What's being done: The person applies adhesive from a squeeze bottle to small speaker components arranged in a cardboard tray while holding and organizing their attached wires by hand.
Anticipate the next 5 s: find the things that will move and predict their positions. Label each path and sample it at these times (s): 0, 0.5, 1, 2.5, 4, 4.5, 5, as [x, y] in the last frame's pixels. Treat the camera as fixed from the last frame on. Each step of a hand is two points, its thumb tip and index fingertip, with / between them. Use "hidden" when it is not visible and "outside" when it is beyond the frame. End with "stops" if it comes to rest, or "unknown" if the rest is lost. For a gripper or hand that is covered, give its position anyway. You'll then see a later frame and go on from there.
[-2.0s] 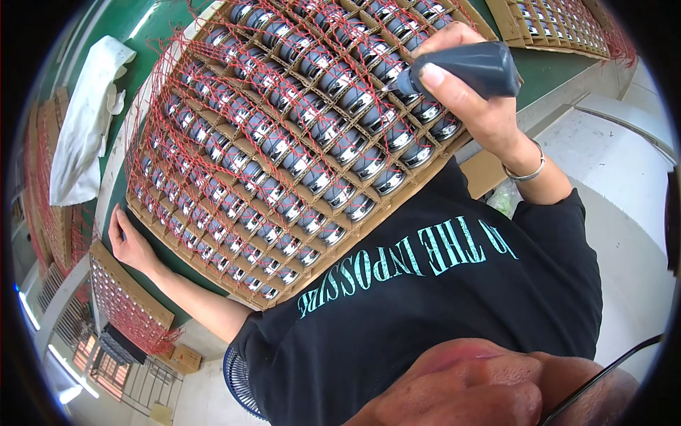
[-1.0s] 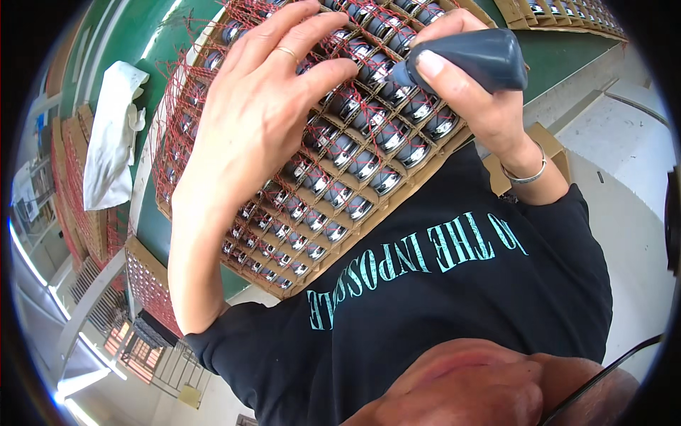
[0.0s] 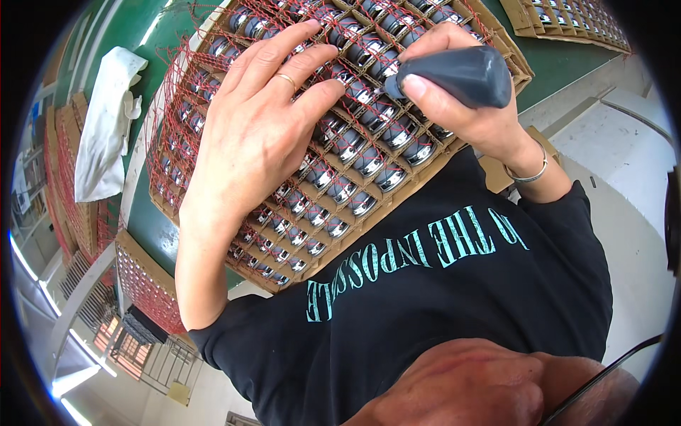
dark gray adhesive squeeze bottle: [455, 77] [458, 79] [461, 76] [512, 99] [521, 89] [470, 107] [467, 110]
left hand: [292, 106]/[333, 83] [284, 109]/[325, 84] [198, 153]/[217, 128] [335, 122]/[363, 102] [340, 143]/[375, 112] [260, 151]/[275, 125] [149, 189]/[141, 182]
right hand: [408, 87]/[406, 68] [411, 88]/[409, 67] [418, 80]/[413, 60] [495, 93]/[468, 65] [497, 73]/[475, 56] [429, 112]/[424, 90] [425, 114]/[423, 93]

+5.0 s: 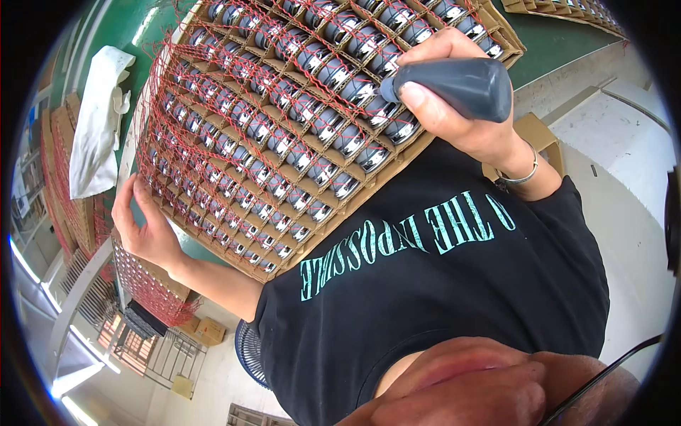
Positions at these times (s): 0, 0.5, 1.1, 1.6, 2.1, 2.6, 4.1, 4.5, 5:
dark gray adhesive squeeze bottle: [453, 86] [468, 84] [467, 84] [489, 112] [468, 126] [465, 124] [480, 116] [479, 118] [506, 113]
left hand: [139, 182]/[131, 175] [123, 203]/[122, 198] [126, 201]/[125, 196] [126, 199]/[126, 193] [129, 192]/[131, 186] stops
right hand: [408, 92]/[406, 71] [426, 80]/[423, 58] [418, 85]/[416, 64] [442, 110]/[438, 85] [410, 131]/[421, 104] [409, 126]/[418, 100] [423, 115]/[431, 97] [423, 117]/[430, 100] [457, 116]/[454, 88]

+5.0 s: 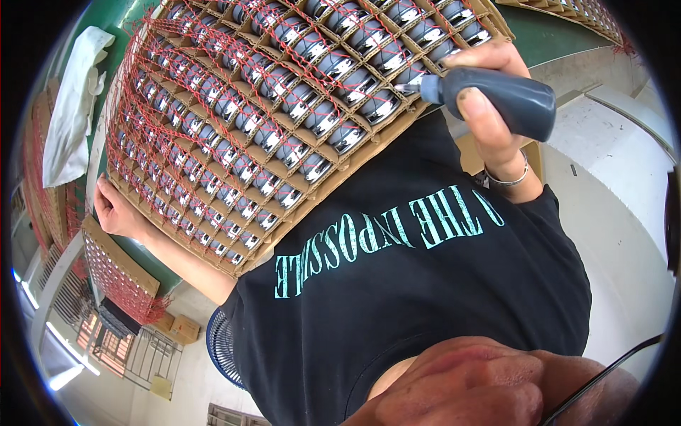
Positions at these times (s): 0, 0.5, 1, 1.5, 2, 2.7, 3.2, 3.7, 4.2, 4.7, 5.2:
dark gray adhesive squeeze bottle: [495, 99] [476, 115] [476, 115] [486, 113] [486, 113] [484, 115] [481, 108] outside hidden outside outside
right hand: [443, 99]/[441, 71] [425, 117]/[428, 95] [426, 119]/[429, 96] [439, 110]/[439, 94] [439, 108]/[439, 94] [439, 113]/[437, 99] [429, 109]/[431, 92] unknown

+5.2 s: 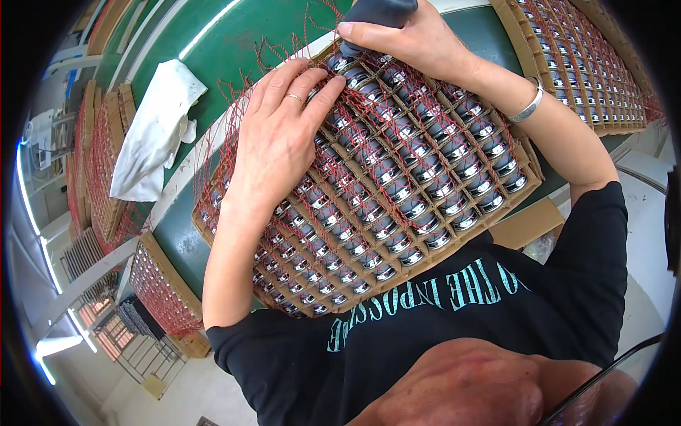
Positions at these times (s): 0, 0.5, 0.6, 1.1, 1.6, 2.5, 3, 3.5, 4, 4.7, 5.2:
dark gray adhesive squeeze bottle: [376, 16] [376, 16] [375, 15] [378, 12] [381, 10] [381, 7] [410, 21] [399, 34] [396, 40] [418, 32] [404, 35]
left hand: [301, 115]/[336, 77] [293, 115]/[338, 76] [293, 115]/[337, 77] [296, 117]/[333, 81] [268, 137]/[301, 99] [250, 141]/[280, 103] [316, 123]/[346, 100] [317, 139]/[340, 110] [305, 139]/[343, 106] stops
right hand: [343, 32]/[355, 27] [343, 30]/[356, 27] [342, 30]/[356, 26] [344, 26]/[356, 23] [348, 23]/[359, 23] [349, 17]/[362, 19] [375, 24]/[384, 23] [359, 50]/[368, 44] [359, 67]/[373, 56] [372, 49]/[386, 41] [366, 55]/[376, 47]

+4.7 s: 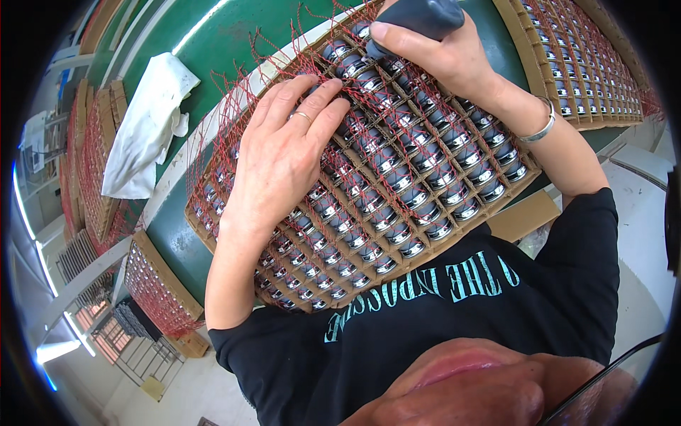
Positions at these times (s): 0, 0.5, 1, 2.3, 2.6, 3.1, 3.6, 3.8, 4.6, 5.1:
dark gray adhesive squeeze bottle: [417, 20] [403, 23] hidden [437, 24] [438, 27] [419, 42] [415, 42] [413, 42] [427, 35] [423, 37]
left hand: [301, 130]/[338, 96] [306, 130]/[338, 98] [313, 129]/[337, 100] [288, 153]/[318, 129] [317, 128]/[360, 107] [311, 142]/[344, 111] [313, 141]/[343, 111] [312, 142]/[342, 111] [311, 139]/[338, 109] [287, 152]/[321, 121]

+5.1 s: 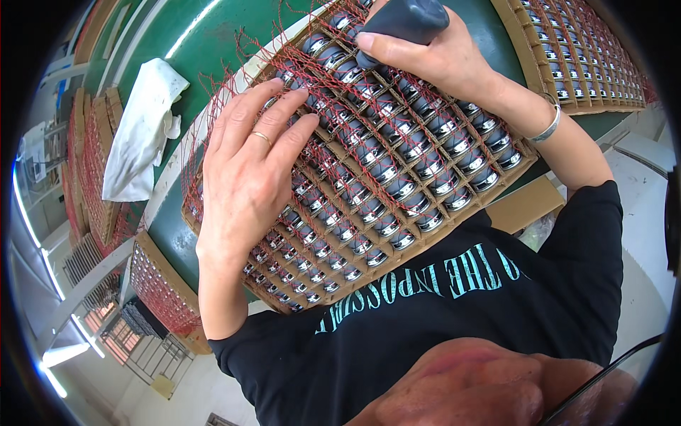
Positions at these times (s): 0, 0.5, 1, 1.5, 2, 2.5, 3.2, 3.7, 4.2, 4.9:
dark gray adhesive squeeze bottle: [403, 23] [406, 22] [409, 19] [412, 15] [439, 26] [427, 45] [426, 45] [438, 36] stops
left hand: [274, 148]/[305, 115] [269, 152]/[297, 121] [262, 157]/[290, 125] [265, 161]/[293, 129] [320, 130]/[349, 114] [318, 144]/[343, 119] [307, 145]/[347, 117] [301, 148]/[344, 117] [318, 145]/[343, 120] [307, 147]/[347, 117]
right hand: [360, 44]/[378, 39] [363, 40]/[379, 36] [365, 38]/[381, 34] [371, 24]/[383, 24] [403, 18]/[410, 31] [382, 66]/[394, 56] [383, 69]/[397, 62] [396, 43]/[407, 42] [390, 55]/[405, 52] [389, 53]/[410, 53]

